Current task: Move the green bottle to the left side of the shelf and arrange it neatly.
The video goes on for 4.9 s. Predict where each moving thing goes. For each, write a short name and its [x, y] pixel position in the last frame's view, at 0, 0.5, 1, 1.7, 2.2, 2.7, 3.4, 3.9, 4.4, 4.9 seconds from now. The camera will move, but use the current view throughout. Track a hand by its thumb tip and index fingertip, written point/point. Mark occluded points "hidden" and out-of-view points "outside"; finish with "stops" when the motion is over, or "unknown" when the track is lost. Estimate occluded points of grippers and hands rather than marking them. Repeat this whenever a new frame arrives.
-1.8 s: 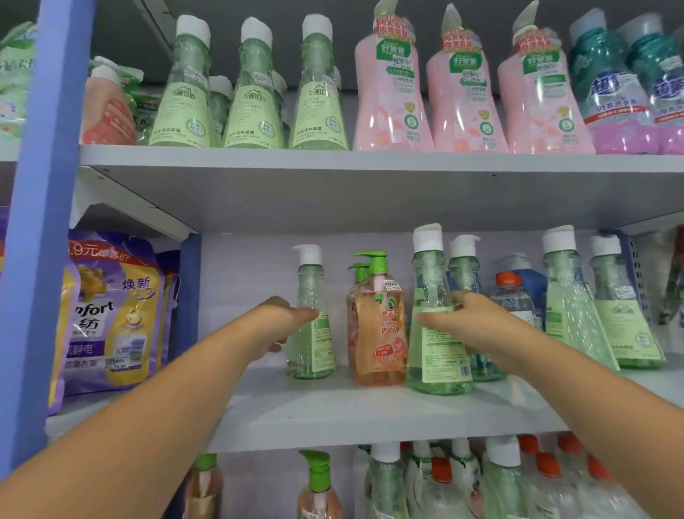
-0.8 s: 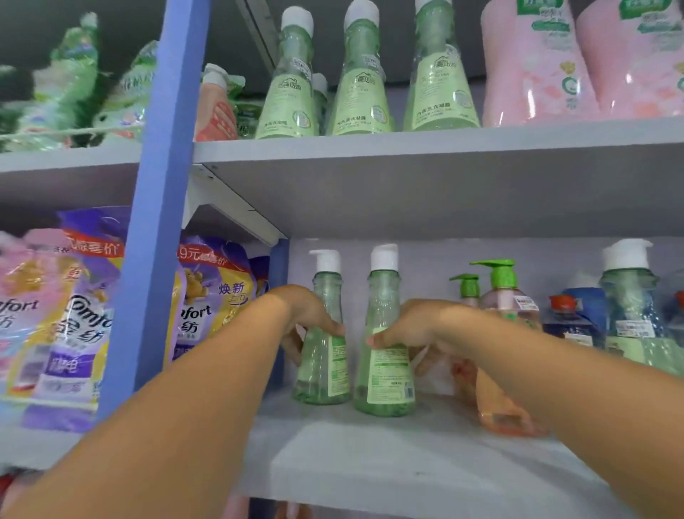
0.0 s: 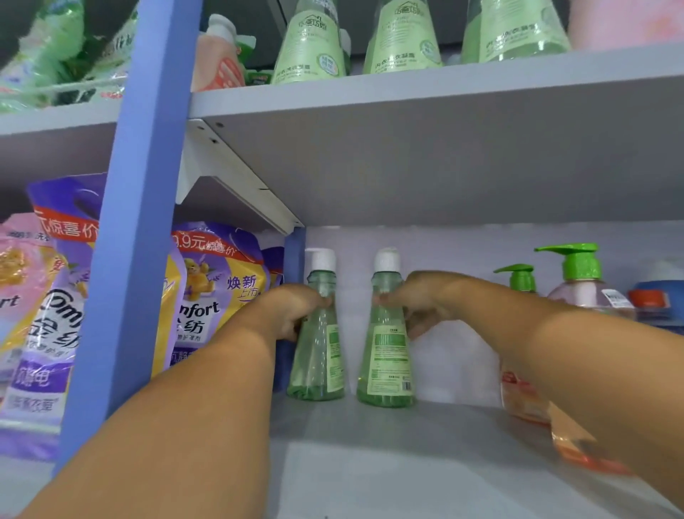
green conical pump bottle: [318, 334] [322, 334] [319, 333] [323, 334] [322, 333] [323, 333] [349, 330] stops
left hand: [333, 303]/[326, 307] [352, 300]/[316, 296] [337, 297]/[317, 299] [340, 304]/[328, 304] [334, 304]/[326, 306] [336, 303]/[325, 303] [369, 266]/[344, 266] outside/[648, 321] outside outside
right hand: [371, 306]/[383, 313] [359, 302]/[376, 301] [357, 297]/[372, 296] [356, 300]/[373, 298] [356, 317]/[373, 318] [360, 319]/[371, 320] [435, 301]/[454, 306] outside outside outside

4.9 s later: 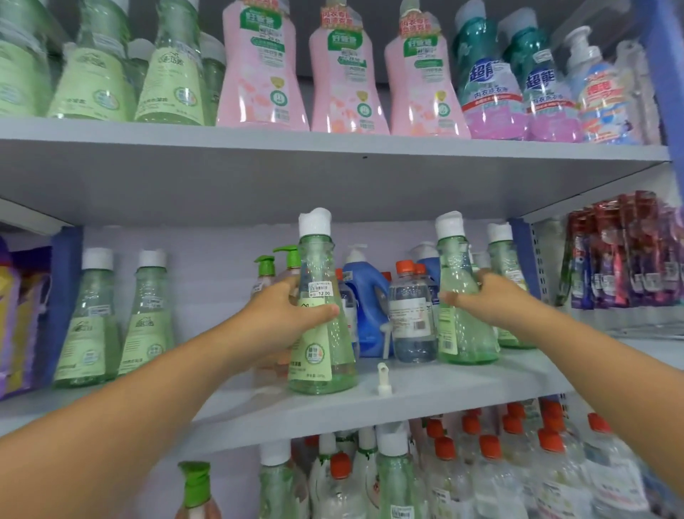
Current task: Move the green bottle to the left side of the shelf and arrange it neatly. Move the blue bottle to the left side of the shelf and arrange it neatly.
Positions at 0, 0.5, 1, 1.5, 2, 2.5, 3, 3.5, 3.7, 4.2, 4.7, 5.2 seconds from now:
green conical pump bottle: [320, 312] [186, 320] [111, 324] [88, 328] [65, 328] [52, 328] [48, 328] [48, 329] [45, 328] [51, 329] stops
green conical pump bottle: [461, 297] [374, 306] [224, 315] [213, 317] [205, 316] stops
left hand: [338, 304]/[325, 282] [205, 315]/[190, 293] [132, 321]/[107, 289] [108, 323]/[92, 302] [78, 320]/[65, 314] [69, 351]/[40, 324] [72, 349]/[20, 327] [78, 358]/[24, 342] [77, 356]/[30, 343] [73, 354]/[24, 333] [80, 326]/[22, 331] [330, 276]/[293, 270]
right hand: [438, 293]/[470, 280] [356, 309]/[369, 302] [202, 325]/[223, 315] [204, 325]/[220, 315] [189, 297]/[203, 300] [193, 297]/[204, 300] [188, 304]/[202, 308] [186, 315]/[204, 313] [183, 317]/[205, 312] [190, 335]/[212, 327] [195, 312]/[230, 311] [416, 270]/[426, 269]

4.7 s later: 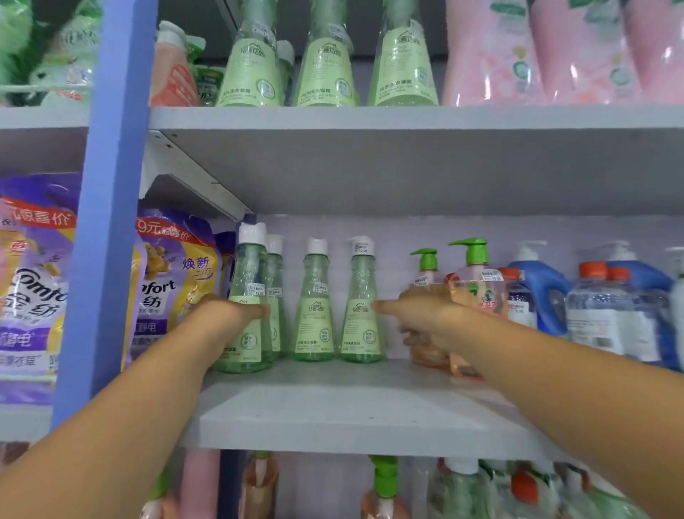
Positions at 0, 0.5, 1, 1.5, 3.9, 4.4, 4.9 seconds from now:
clear bottle with red cap: [596, 319] [596, 319] [594, 330] [431, 325] [491, 324] stops
clear bottle with red cap: [633, 321] [633, 321] [633, 321] [621, 324] outside stops
blue detergent pump bottle: [535, 297] [535, 297] [535, 297] [535, 297] [542, 313] [596, 320] outside
blue detergent pump bottle: [639, 289] [639, 289] [639, 289] [639, 289] [650, 315] [643, 317] outside
left hand: [273, 307]/[223, 306] [553, 277]/[491, 267] [642, 328]/[570, 288] [476, 311]/[411, 271] [577, 308]/[553, 300] [616, 285]/[607, 305] outside
right hand: [370, 303]/[392, 304] [665, 277]/[659, 275] [683, 306]/outside [598, 316]/[608, 313] outside [644, 287]/[667, 302] outside

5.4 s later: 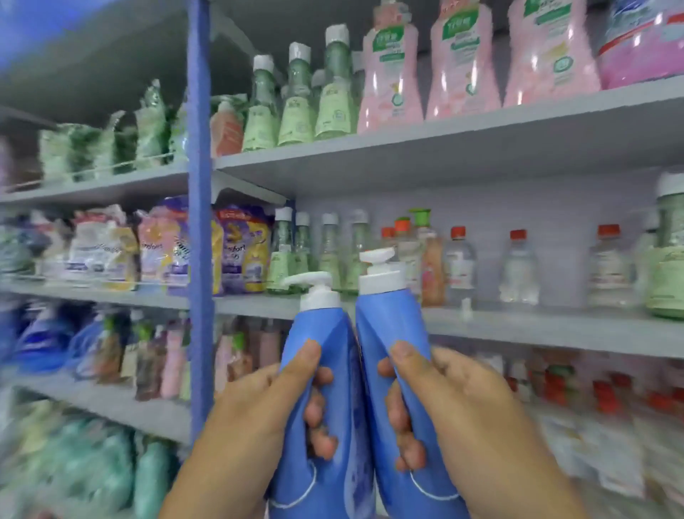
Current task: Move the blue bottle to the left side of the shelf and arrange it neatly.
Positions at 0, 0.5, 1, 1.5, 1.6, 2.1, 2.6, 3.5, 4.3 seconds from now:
blue detergent pump bottle: [323, 412] outside outside [65, 357] [74, 357] [92, 350] [97, 347] [35, 339] [38, 339]
blue detergent pump bottle: [404, 396] outside [39, 404] [115, 365] [124, 363] [153, 353] [148, 361] stops
blue detergent pump bottle: [43, 342] [43, 342] [43, 342] [43, 342] [43, 342] [43, 342] [43, 342] [44, 331] [59, 338]
blue detergent pump bottle: hidden hidden hidden [95, 318] [95, 318] [95, 318] [95, 318] [95, 318] [72, 322]
left hand: [325, 354]/[336, 381] outside outside [70, 343]/[56, 360] [76, 344]/[69, 359] [98, 343]/[94, 354] [20, 329]/[21, 326] [46, 328]/[45, 317] [77, 311]/[83, 307]
right hand: [390, 344]/[380, 379] [7, 476]/outside [27, 382]/[21, 400] [103, 348]/[95, 360] [110, 347]/[103, 358] [134, 342]/[138, 342] [94, 348]/[110, 323] [48, 321]/[62, 318] [56, 320]/[64, 319]

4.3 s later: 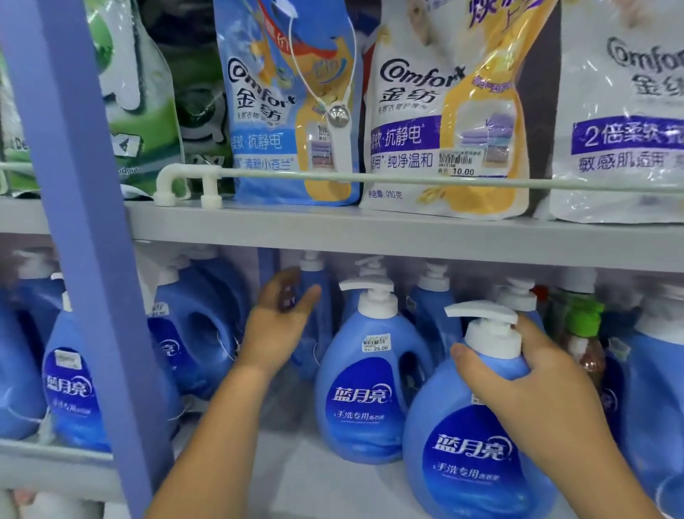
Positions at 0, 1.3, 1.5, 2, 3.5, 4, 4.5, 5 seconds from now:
blue detergent pump bottle: [479, 433] [444, 411] [433, 411] [401, 414] [301, 361] [293, 360] [291, 352] [296, 351]
blue detergent pump bottle: [372, 383] [372, 383] [364, 372] [291, 344] [322, 292] stops
blue detergent pump bottle: [311, 319] [315, 303] [306, 297] [306, 297] hidden hidden hidden hidden
blue detergent pump bottle: [366, 294] [366, 294] [366, 294] [366, 294] [372, 330] [384, 331] [371, 329] [382, 324]
left hand: [317, 287]/[306, 273] [304, 267]/[300, 280] [361, 370]/[340, 327] [279, 340]/[264, 310] [324, 350]/[284, 300] [315, 353]/[267, 301] [318, 359]/[264, 313] [316, 361]/[262, 316]
right hand: [455, 347]/[474, 338] [431, 342]/[441, 323] [416, 337]/[429, 325] [382, 338]/[397, 321] [352, 288]/[379, 272] [382, 290]/[401, 265] [373, 295]/[378, 278] [384, 265]/[396, 276]

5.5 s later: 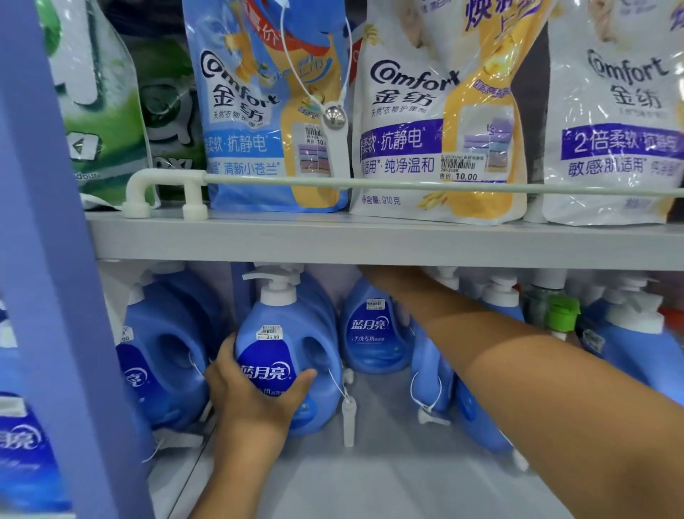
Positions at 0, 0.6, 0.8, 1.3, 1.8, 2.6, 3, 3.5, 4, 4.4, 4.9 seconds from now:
blue detergent pump bottle: [636, 353] [636, 353] [636, 353] [636, 353] [636, 353] [636, 353] outside [557, 462] [421, 395] [430, 392] [430, 392]
blue detergent pump bottle: [432, 358] [437, 347] [426, 358] [404, 357] [385, 341] [403, 328] stops
blue detergent pump bottle: [486, 385] [486, 385] [486, 385] [486, 385] [486, 385] [584, 384] [661, 480] outside [351, 494] [426, 485] [375, 472]
blue detergent pump bottle: [598, 312] [598, 312] [598, 312] [598, 312] [598, 312] [598, 312] [598, 312] [598, 312] [598, 312] [609, 362] [644, 456]
left hand: [318, 375]/[247, 336] [313, 377]/[238, 332] [310, 378]/[235, 334] [311, 377]/[236, 335] [313, 384]/[235, 338] [520, 368]/[507, 396] [489, 422]/[494, 459] [420, 462]/[393, 509] [300, 435]/[299, 482] [408, 441]/[397, 473] [344, 445]/[342, 472]
right hand: [354, 256]/[365, 271] [422, 277]/[429, 285] [407, 283]/[410, 279] [393, 299]/[382, 277] [357, 304]/[393, 262] [643, 376]/[660, 348] [671, 436]/[660, 391] [499, 396]/[496, 388] [414, 402]/[441, 336] [603, 331]/[641, 341] [657, 412]/[674, 411]

